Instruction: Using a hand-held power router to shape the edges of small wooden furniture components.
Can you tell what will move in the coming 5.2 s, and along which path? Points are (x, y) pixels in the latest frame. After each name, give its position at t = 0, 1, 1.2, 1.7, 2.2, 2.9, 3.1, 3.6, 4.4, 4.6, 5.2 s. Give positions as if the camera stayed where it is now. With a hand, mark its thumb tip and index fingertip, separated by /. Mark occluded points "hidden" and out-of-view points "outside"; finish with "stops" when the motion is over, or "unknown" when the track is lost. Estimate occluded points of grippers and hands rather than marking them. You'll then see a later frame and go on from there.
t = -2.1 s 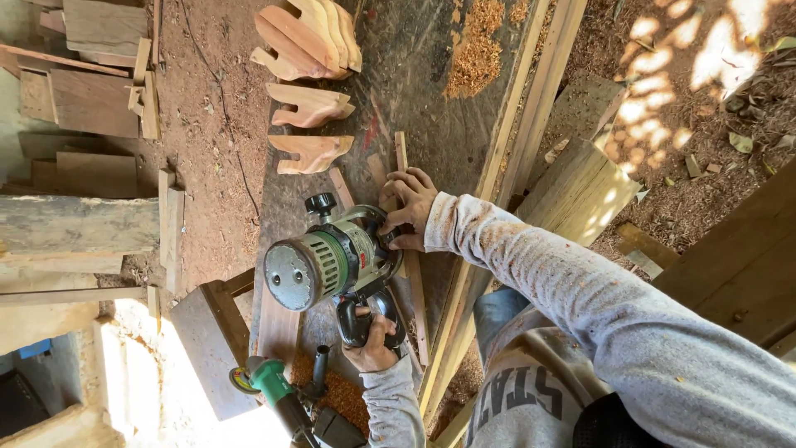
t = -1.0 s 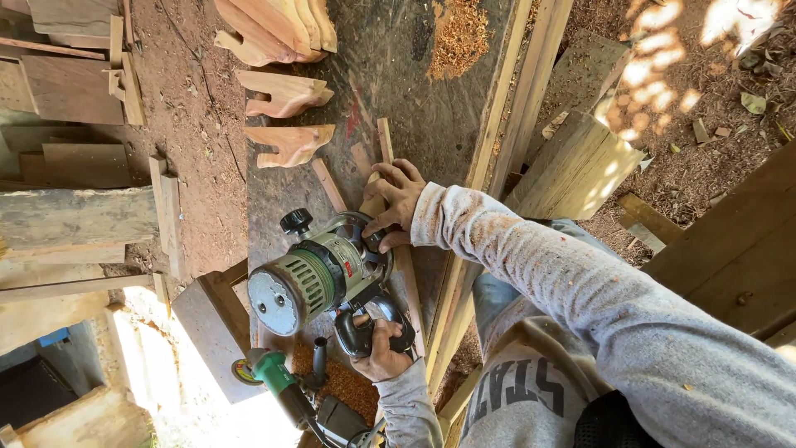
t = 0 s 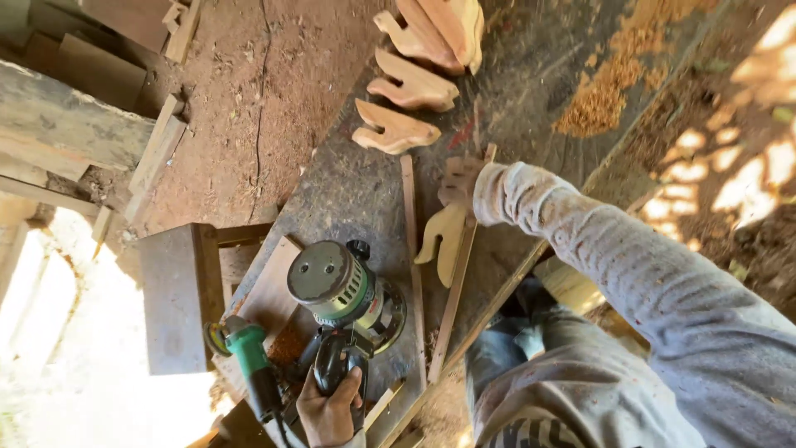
green and silver power router: (342, 294) (344, 285) (343, 274) (361, 264) (373, 255) (370, 246) (366, 247) (369, 246) (371, 253) (370, 262) (370, 280)
pale yellow slotted wooden piece: (445, 236) (432, 263) (432, 267) (434, 266) (434, 286) (437, 284) (439, 284) (440, 286) hidden hidden (428, 224)
left hand: (353, 372)/(343, 356) (371, 360)/(358, 346) (372, 344)/(354, 328) (403, 330)/(389, 321) (404, 327)/(396, 314) (402, 321)/(392, 310) (405, 320)/(392, 310) (407, 317)/(394, 307) (408, 326)/(397, 317) (411, 332)/(393, 316) (419, 346)/(405, 336)
right hand: (474, 219)/(449, 197) (447, 245)/(440, 223) (446, 258)/(438, 233) (443, 261)/(428, 218) (435, 254)/(430, 241) (439, 244)/(431, 233) (438, 242)/(430, 230) (437, 238)/(428, 226) (445, 249)/(435, 238) (443, 255)/(433, 243) (443, 265)/(431, 252)

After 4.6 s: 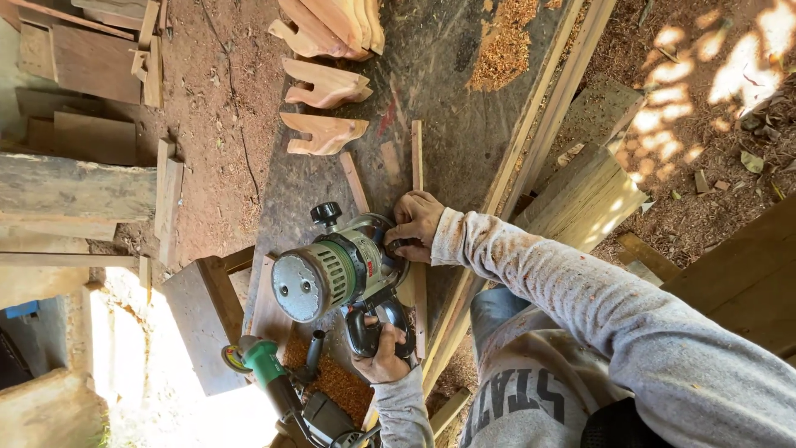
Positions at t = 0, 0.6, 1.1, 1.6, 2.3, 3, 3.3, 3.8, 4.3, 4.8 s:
green and silver power router: (336, 271) (341, 287) (352, 302) (357, 320) (358, 326) (359, 328) (356, 311) (280, 274) (321, 275) (323, 284)
pale yellow slotted wooden piece: hidden (383, 225) (380, 230) (384, 239) (384, 242) (383, 244) (395, 243) (397, 265) (416, 267) (351, 271)
left hand: (386, 329)/(366, 317) (397, 341)/(382, 334) (406, 359)/(391, 350) (417, 370)/(400, 361) (418, 376)/(404, 367) (416, 381)/(397, 370) (383, 394)/(366, 376) (284, 338)/(268, 331) (329, 338)/(311, 315) (347, 339)/(316, 330)
right hand: (402, 252)/(390, 242) (405, 261)/(391, 251) (394, 257)/(379, 230) (399, 271)/(374, 227) (403, 270)/(373, 228) (405, 278)/(371, 226) (411, 249)/(388, 221) (421, 274)/(378, 231) (437, 262)/(397, 243) (362, 259)/(341, 229)

